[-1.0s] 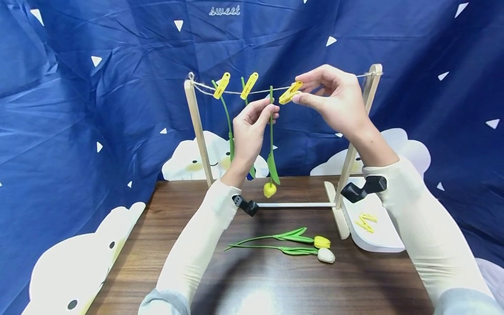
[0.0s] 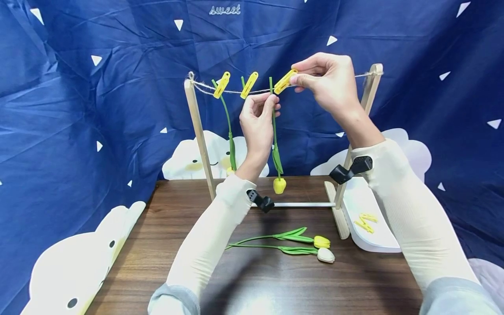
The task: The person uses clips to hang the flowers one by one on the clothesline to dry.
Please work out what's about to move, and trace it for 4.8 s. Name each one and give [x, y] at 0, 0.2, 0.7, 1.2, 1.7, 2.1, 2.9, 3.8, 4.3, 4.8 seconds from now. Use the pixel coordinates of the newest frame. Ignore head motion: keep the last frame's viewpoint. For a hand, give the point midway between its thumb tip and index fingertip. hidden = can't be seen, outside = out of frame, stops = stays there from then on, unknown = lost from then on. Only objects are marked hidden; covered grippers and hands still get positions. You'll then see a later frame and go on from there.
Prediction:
yellow clothespin: [285, 81] [281, 82] [281, 77] [276, 84] stops
left hand: [279, 94] [278, 94] [277, 93] [279, 97] [276, 101] [277, 102] [278, 118] [248, 162] [235, 192] [240, 215]
right hand: [297, 73] [293, 72] [292, 69] [288, 75] [286, 79] [286, 80] [311, 90] [363, 154] [373, 184] [373, 203]

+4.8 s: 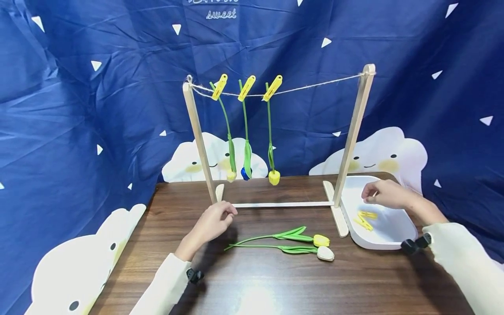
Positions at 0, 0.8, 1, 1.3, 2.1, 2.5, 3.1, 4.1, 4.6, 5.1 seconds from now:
white tulip: [284, 249] [284, 249] [284, 248] [282, 247] [285, 241] [284, 237] [284, 232] [284, 218] [289, 200] [288, 181]
yellow clothespin: [368, 214] [366, 215] [366, 212] [367, 208] [368, 198] [365, 189] [358, 180] [336, 173] [326, 159] [320, 143]
left hand: [240, 215] [238, 241] [236, 244] [235, 242] [245, 228] [251, 218] [258, 204] [273, 186] [285, 170] [300, 150]
right hand: [370, 200] [379, 216] unknown

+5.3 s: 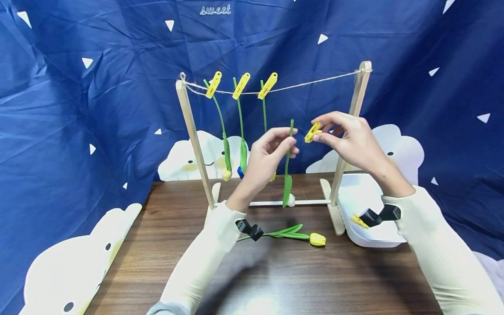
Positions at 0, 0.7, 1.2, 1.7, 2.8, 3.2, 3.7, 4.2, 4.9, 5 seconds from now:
white tulip: [287, 171] [288, 148] [286, 143] [287, 144] [292, 146] [291, 143] [288, 138] stops
yellow clothespin: [313, 132] [317, 98] [310, 84] [308, 78] [297, 85] stops
left hand: [300, 137] [302, 107] [297, 100] [299, 98] [296, 101] [298, 105] [294, 111] [291, 123] [276, 153] [273, 159]
right hand: [319, 130] [325, 94] [320, 80] [318, 72] [306, 77] [306, 74] [315, 74] [341, 90] [359, 136] [358, 147]

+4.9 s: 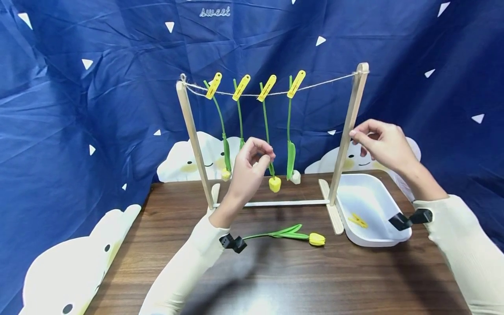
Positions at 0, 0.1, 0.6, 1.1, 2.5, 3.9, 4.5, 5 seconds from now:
yellow tulip with curved stem: [276, 234] [276, 234] [276, 234] [276, 234] [276, 234] [282, 223] [283, 219] [284, 210]
yellow clothespin: [358, 220] [358, 220] [358, 220] [358, 220] [362, 222] [358, 200] [348, 188] [338, 177]
left hand: [275, 153] [272, 159] [258, 187] [246, 210] [236, 243] [253, 205] [264, 194] [281, 183]
right hand: [357, 136] [356, 147] [356, 183] [359, 202] [360, 219] [356, 196] [349, 187] [342, 177]

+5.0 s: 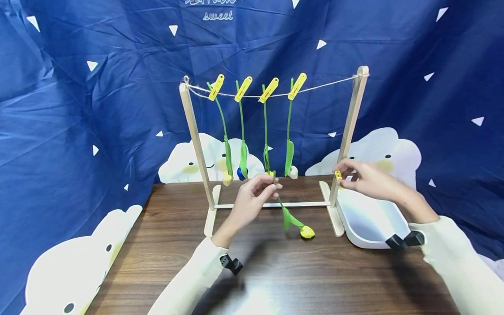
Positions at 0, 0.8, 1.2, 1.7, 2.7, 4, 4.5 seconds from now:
yellow tulip with curved stem: [285, 210] [304, 184] [315, 164] [321, 144] [325, 134] [319, 155] [315, 155]
yellow clothespin: [339, 178] [334, 147] [336, 123] [340, 88] [335, 75] [332, 78] [328, 81]
left hand: [282, 184] [313, 150] [323, 131] [327, 108] [327, 98] [332, 94] [330, 97]
right hand: [342, 178] [336, 145] [341, 117] [347, 83] [346, 65] [342, 68] [336, 72]

